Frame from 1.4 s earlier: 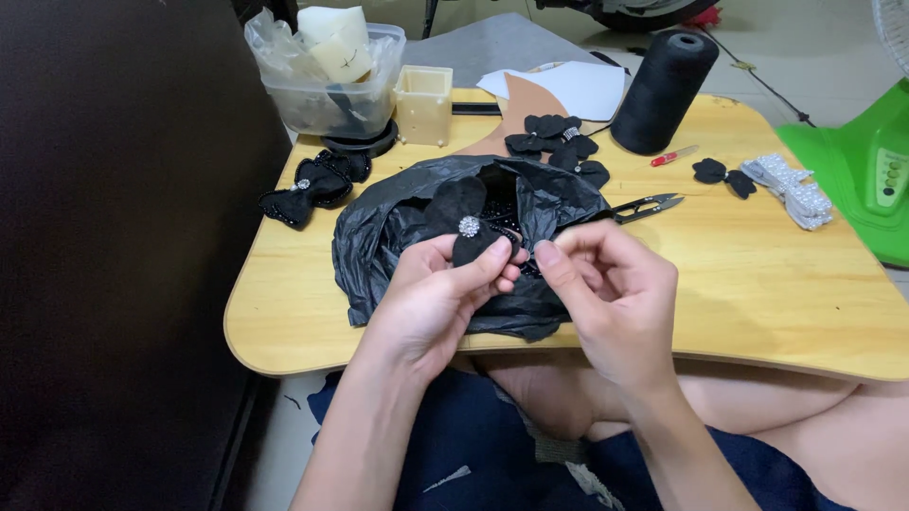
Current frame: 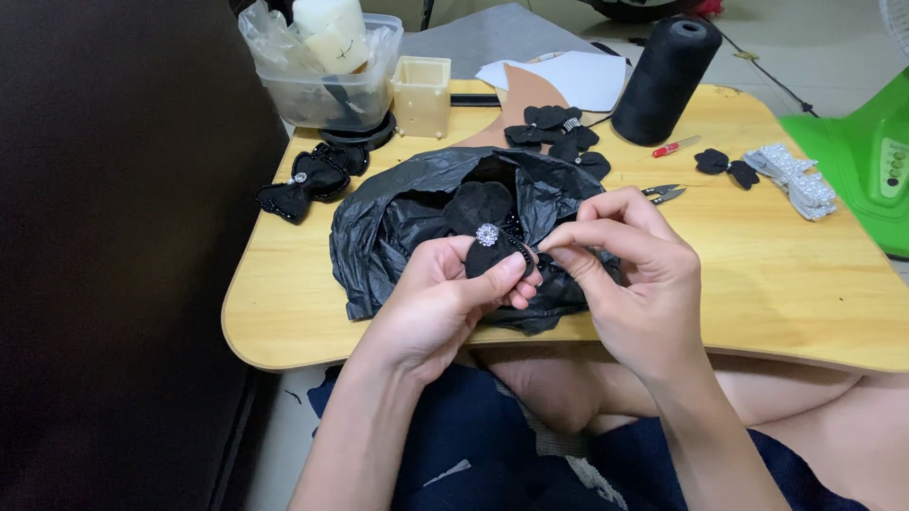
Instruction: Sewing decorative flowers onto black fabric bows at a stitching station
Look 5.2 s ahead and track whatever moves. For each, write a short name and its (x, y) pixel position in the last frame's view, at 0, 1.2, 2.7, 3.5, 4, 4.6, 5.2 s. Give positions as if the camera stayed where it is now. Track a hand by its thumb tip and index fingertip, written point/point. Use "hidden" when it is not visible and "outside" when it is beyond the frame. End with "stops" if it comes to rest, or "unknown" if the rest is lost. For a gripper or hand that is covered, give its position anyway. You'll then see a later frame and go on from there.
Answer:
black fabric bow with rhinestone flower: (487, 234) (490, 233) (447, 229) (424, 218) (463, 237) stops
sewing needle with black thread: (535, 250) (534, 259) (633, 197) (634, 197) (512, 259) stops
left hand: (518, 266)/(529, 266) (516, 266)/(525, 270) (458, 262)/(447, 276) (447, 247)/(462, 240) (484, 270)/(490, 270) stops
right hand: (551, 256)/(549, 245) (545, 257)/(537, 240) (662, 186)/(650, 191) (657, 191)/(647, 193) (528, 255)/(522, 252) (537, 253)/(529, 250) (535, 253)/(528, 251)

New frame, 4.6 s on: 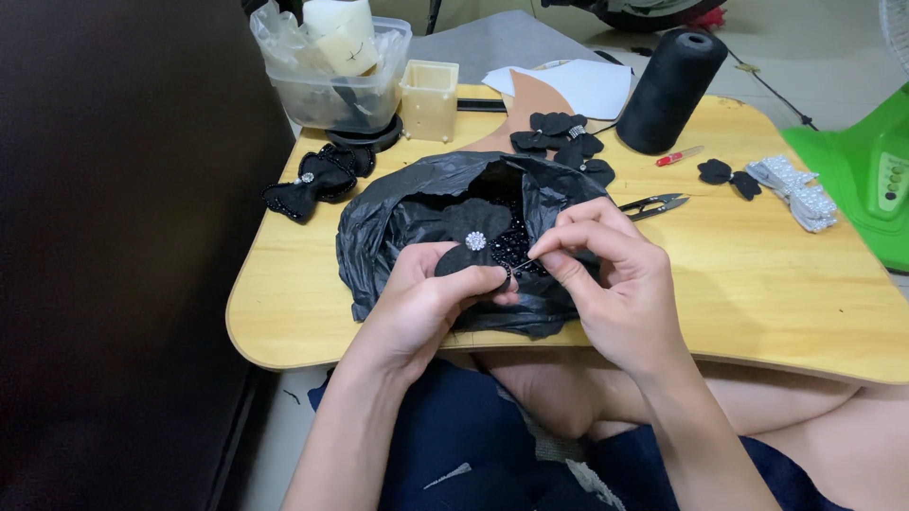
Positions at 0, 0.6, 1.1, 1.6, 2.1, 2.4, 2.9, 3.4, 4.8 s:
black fabric bow with rhinestone flower: (476, 241) (475, 242) (477, 244) (488, 257) (484, 248) (477, 236) (378, 203) (472, 215) hidden
sewing needle with black thread: (521, 265) (520, 267) (520, 269) (525, 285) (515, 272) (567, 250) (657, 211) (522, 227) hidden
left hand: (495, 275)/(502, 279) (496, 275)/(500, 279) (497, 277)/(503, 281) (498, 291)/(510, 295) (499, 282)/(513, 283) (493, 270)/(496, 274) (415, 215)/(418, 216) (515, 224)/(508, 234) (545, 266)/(548, 257)
right hand: (543, 259)/(536, 256) (541, 259)/(534, 257) (541, 260)/(533, 261) (542, 272)/(532, 274) (536, 272)/(523, 263) (504, 296)/(506, 269) (674, 215)/(675, 217) (530, 239)/(524, 229) (589, 223)/(581, 208)

